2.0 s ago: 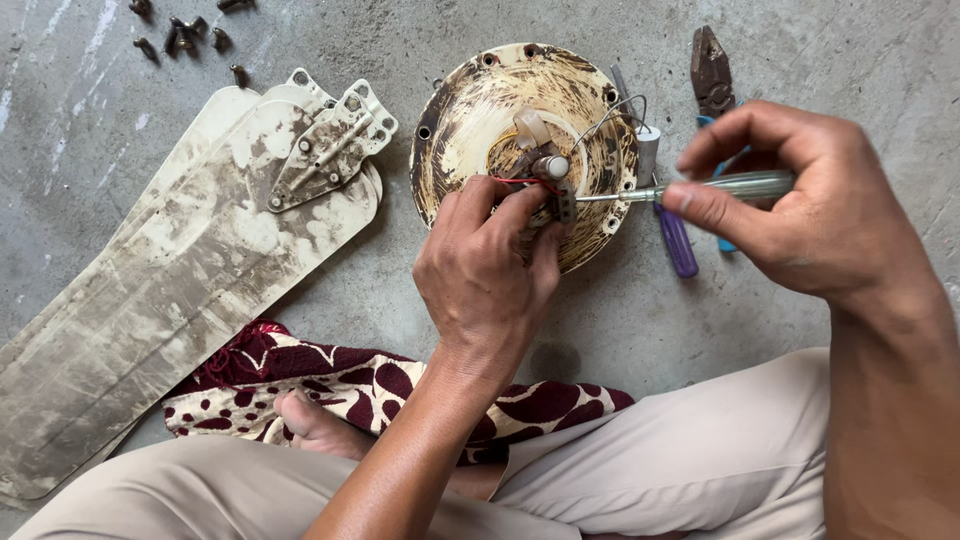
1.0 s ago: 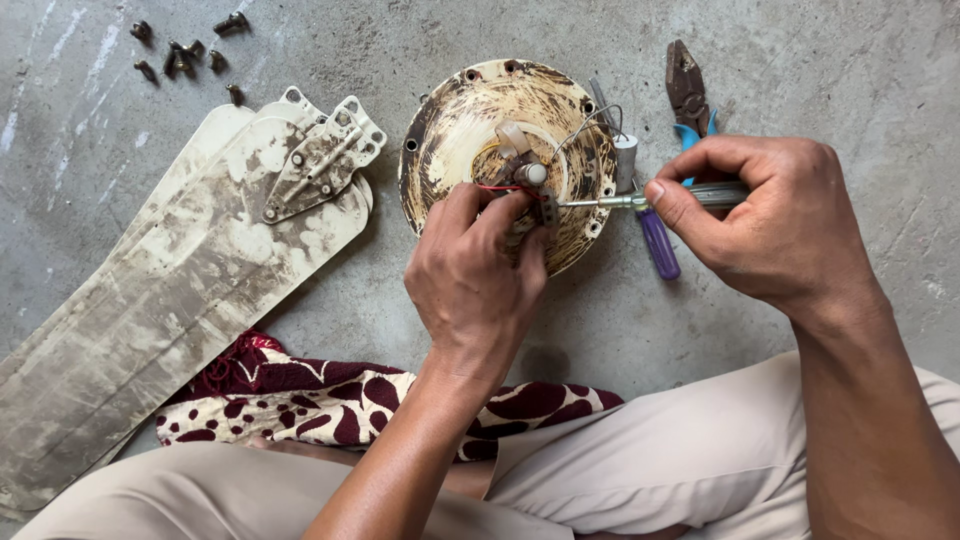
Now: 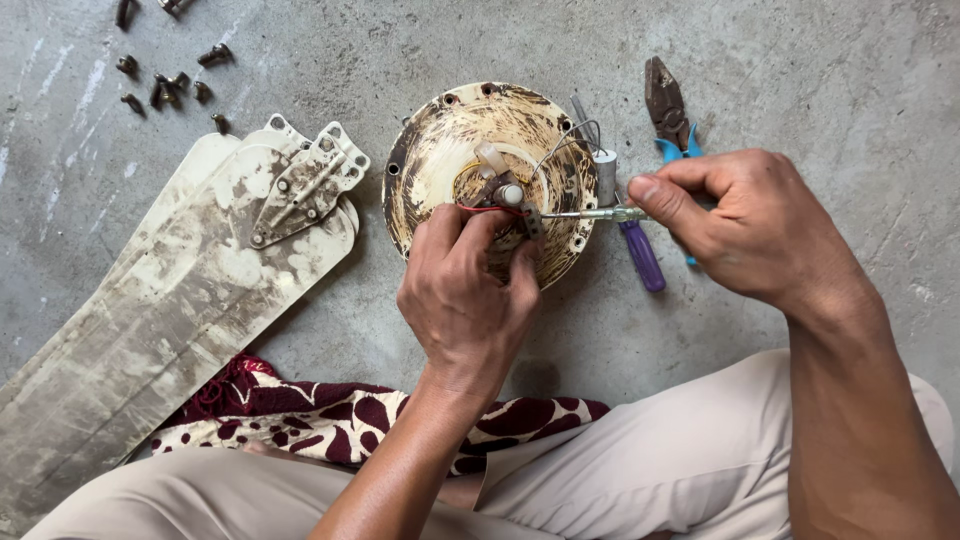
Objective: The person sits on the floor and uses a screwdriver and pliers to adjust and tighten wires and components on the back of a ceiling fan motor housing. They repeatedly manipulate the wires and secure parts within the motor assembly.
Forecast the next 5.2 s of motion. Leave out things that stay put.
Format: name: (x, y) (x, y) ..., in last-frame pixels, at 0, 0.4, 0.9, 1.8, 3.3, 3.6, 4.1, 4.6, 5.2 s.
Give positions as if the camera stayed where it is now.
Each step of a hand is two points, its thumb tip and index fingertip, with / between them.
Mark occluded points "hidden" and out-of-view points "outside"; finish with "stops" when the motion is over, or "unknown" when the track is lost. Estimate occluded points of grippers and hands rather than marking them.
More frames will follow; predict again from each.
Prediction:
clear green tester screwdriver: (627, 213) (617, 217) (629, 194) (607, 207) (594, 196) (580, 195) (585, 189) (581, 192) (608, 206)
left hand: (528, 243)/(506, 225) (526, 240)/(502, 223) (487, 247)/(491, 220) (511, 249)/(518, 239) (509, 233)/(515, 229) (510, 244)/(507, 241) (521, 241)/(514, 235) stops
right hand: (639, 195)/(652, 218) (616, 235)/(611, 204) (586, 230)/(602, 226) (544, 240)/(540, 231) (539, 240)/(532, 183) (548, 244)/(555, 185) (555, 240)/(559, 182) (552, 239)/(557, 184) (556, 239)/(560, 211)

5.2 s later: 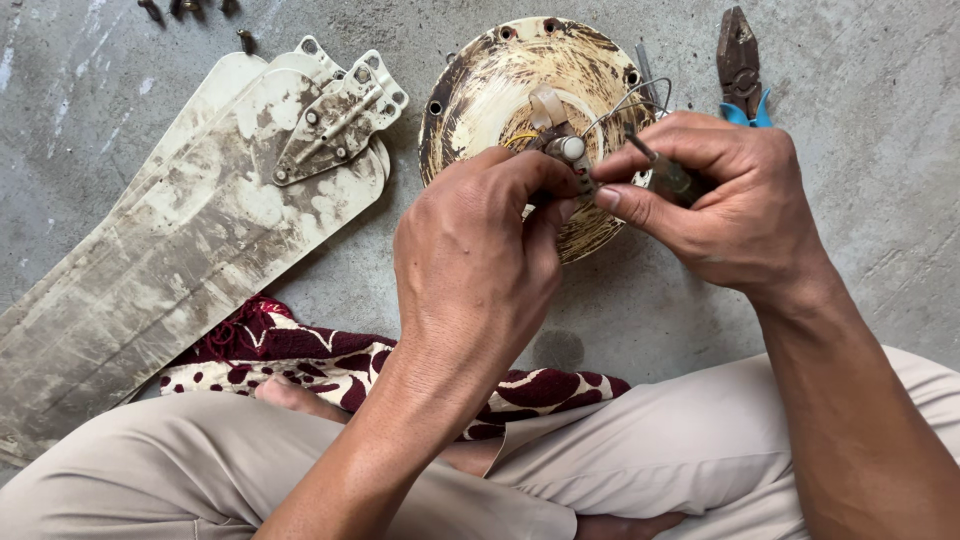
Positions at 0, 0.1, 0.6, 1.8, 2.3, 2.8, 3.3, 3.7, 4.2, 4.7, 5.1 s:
clear green tester screwdriver: (666, 171) (667, 178) (711, 133) (631, 165) (643, 157) (644, 159) (639, 165) (637, 165) (632, 167) stops
small wired terminal block: (582, 177) (583, 178) (587, 185) (587, 181) (601, 184) (599, 184) (596, 187) (592, 186) stops
left hand: (562, 195)/(562, 194) (565, 197)/(563, 193) (564, 199)/(567, 184) (550, 197)/(559, 183) (552, 202)/(555, 191) (553, 208)/(562, 195) (560, 210)/(567, 193) (560, 205)/(562, 190) (560, 198)/(561, 190) (534, 193)/(542, 190) (555, 194)/(562, 187)
right hand: (602, 203)/(609, 173) (598, 200)/(614, 177) (651, 151)/(635, 137) (577, 211)/(594, 147) (610, 208)/(616, 156) (610, 207)/(609, 157) (606, 212)/(606, 160) (601, 209)/(600, 157) (598, 210)/(603, 158) (592, 203)/(605, 151) (588, 202)/(603, 161)

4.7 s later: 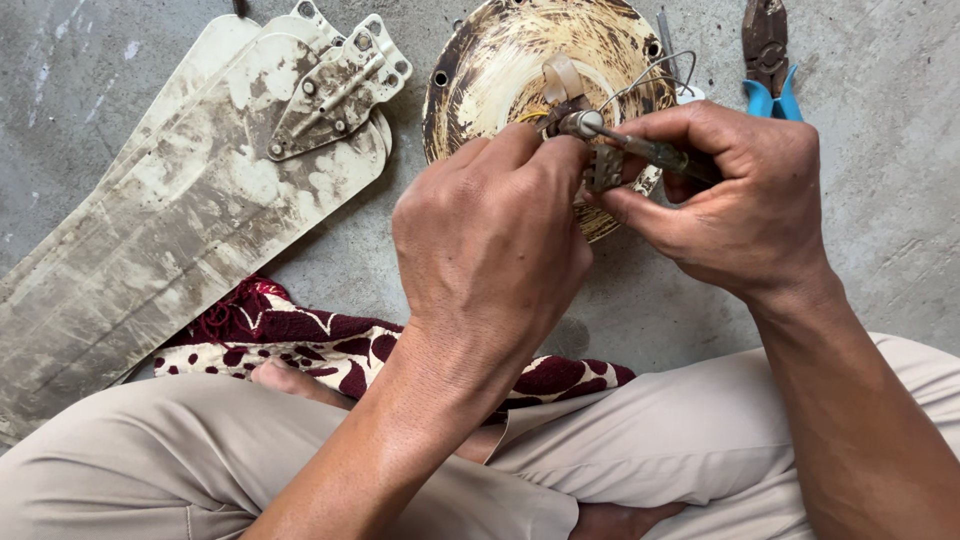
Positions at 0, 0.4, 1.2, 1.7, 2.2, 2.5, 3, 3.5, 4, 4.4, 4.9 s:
clear green tester screwdriver: (654, 152) (654, 154) (670, 128) (722, 188) (710, 194) (708, 193) (711, 191) (704, 199) (708, 197) stops
left hand: (552, 174)/(560, 171) (575, 176)/(583, 169) (595, 185)/(567, 156) (573, 166)/(591, 160) (579, 163)/(593, 150) stops
right hand: (610, 187)/(628, 131) (606, 186)/(625, 142) (635, 147)/(637, 96) (713, 186)/(720, 157) (705, 204)/(696, 166) (702, 202)/(693, 164) (701, 198)/(698, 155) (678, 218)/(694, 167) (672, 207)/(705, 156) (668, 205)/(704, 154) (664, 188)/(703, 143)

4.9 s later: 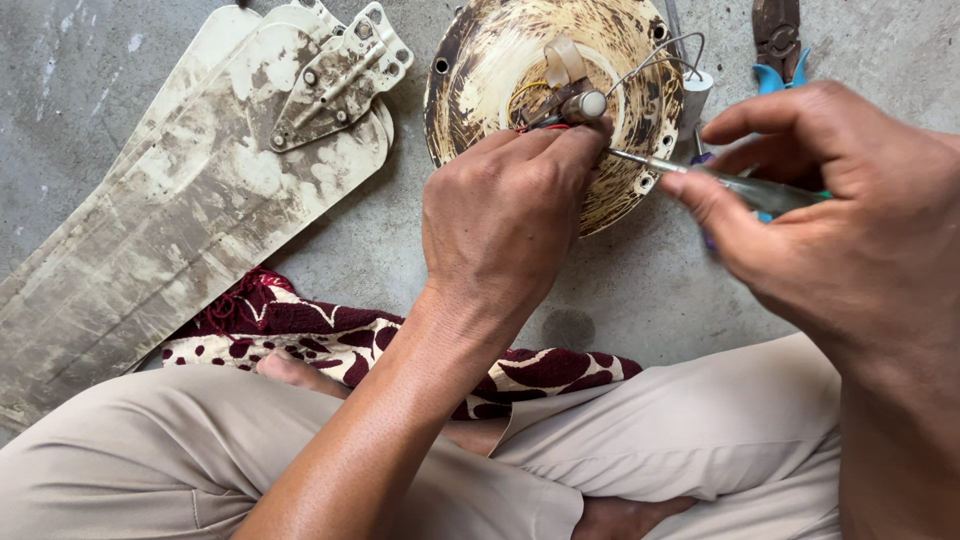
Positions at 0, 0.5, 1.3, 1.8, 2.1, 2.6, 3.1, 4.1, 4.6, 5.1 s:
clear green tester screwdriver: (720, 181) (739, 185) (665, 164) (639, 161) (621, 159) hidden hidden (643, 176) (635, 175) (618, 171)
left hand: (583, 145)/(593, 141) (582, 150)/(592, 143) (590, 159)/(565, 141) (585, 134)/(574, 115) (598, 110)/(586, 116) (595, 83)/(603, 100) (605, 78)/(603, 102) (622, 103)/(610, 99) (627, 97)/(610, 96) (622, 108)/(609, 99)
right hand: (667, 173)/(707, 125) (680, 163)/(706, 132) (684, 179)/(694, 140) (673, 128)/(738, 192) (685, 140)/(706, 142) (647, 146)/(739, 189) (638, 156)/(731, 196) (688, 189)/(708, 164) (678, 174)/(715, 176) (685, 162)/(720, 185)

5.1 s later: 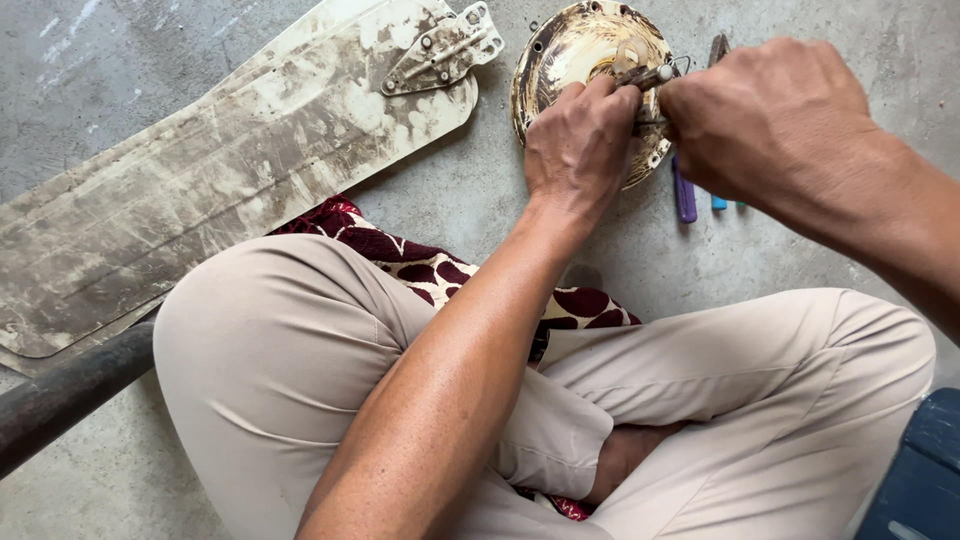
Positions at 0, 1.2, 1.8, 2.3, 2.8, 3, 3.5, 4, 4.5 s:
clear green tester screwdriver: (654, 123) (658, 130) (698, 163) (657, 168) (681, 142) (673, 141) (660, 128) (661, 121) (675, 119)
round cream ceiling fan motor housing: (594, 93) (594, 93) (594, 93) (621, 104) (612, 105) (607, 106) (611, 101) (601, 96) (600, 104)
small wired terminal block: hidden hidden (629, 135) (636, 137) (658, 121) (650, 127) (653, 113) (644, 111) (643, 116)
left hand: (625, 119)/(621, 111) (617, 114)/(609, 116) (576, 118)/(594, 91) (578, 117)/(572, 102) (582, 134)/(582, 142) (587, 140)/(583, 141) (581, 142)/(579, 135) (597, 206)/(609, 137) (617, 181)/(608, 166)
right hand: (696, 111)/(709, 129) (677, 126)/(686, 138) (703, 136)/(685, 147) (608, 163)/(631, 130) (632, 154)/(646, 111) (624, 163)/(639, 112) (625, 137)/(643, 90) (631, 124)/(638, 101) (635, 132)/(639, 110)

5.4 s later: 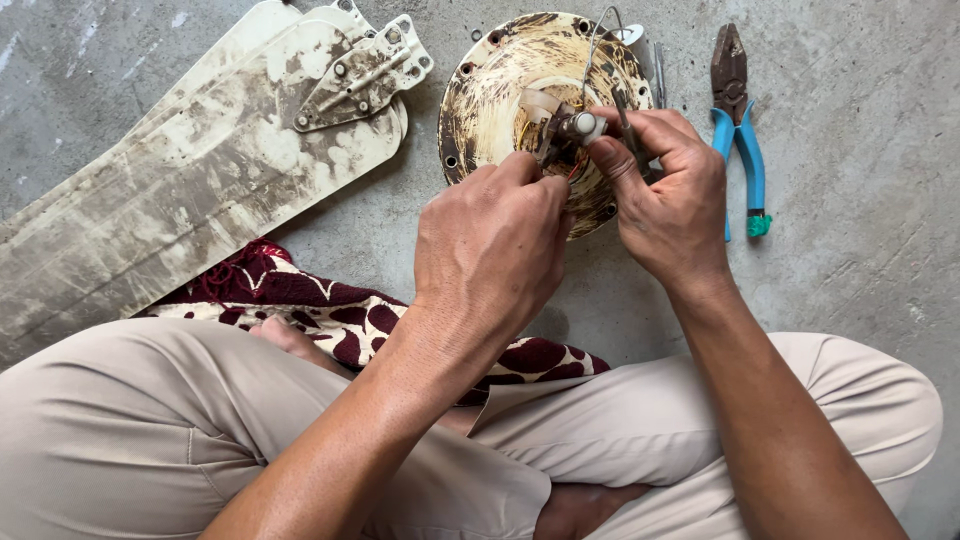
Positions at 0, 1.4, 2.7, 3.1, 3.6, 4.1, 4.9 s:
clear green tester screwdriver: (630, 138) (639, 151) (640, 155) (648, 154) (646, 151) (644, 145) (648, 152)
round cream ceiling fan motor housing: (546, 126) (558, 131) (556, 132) (557, 128) (559, 124) (562, 115) (567, 125)
small wired terminal block: (595, 133) (600, 143) (600, 144) (605, 143) (605, 141) (605, 131) (607, 156)
left hand: (569, 206)/(544, 213) (534, 180)/(547, 92) (535, 159)/(560, 76) (556, 167)/(551, 73) (564, 170)/(555, 67) (553, 180)/(541, 45) (539, 165)/(538, 63)
right hand: (586, 146)/(592, 117) (593, 160)/(604, 120) (594, 163)/(602, 135) (599, 162)/(606, 131) (590, 160)/(603, 123) (585, 159)/(602, 118) (582, 181)/(610, 162)

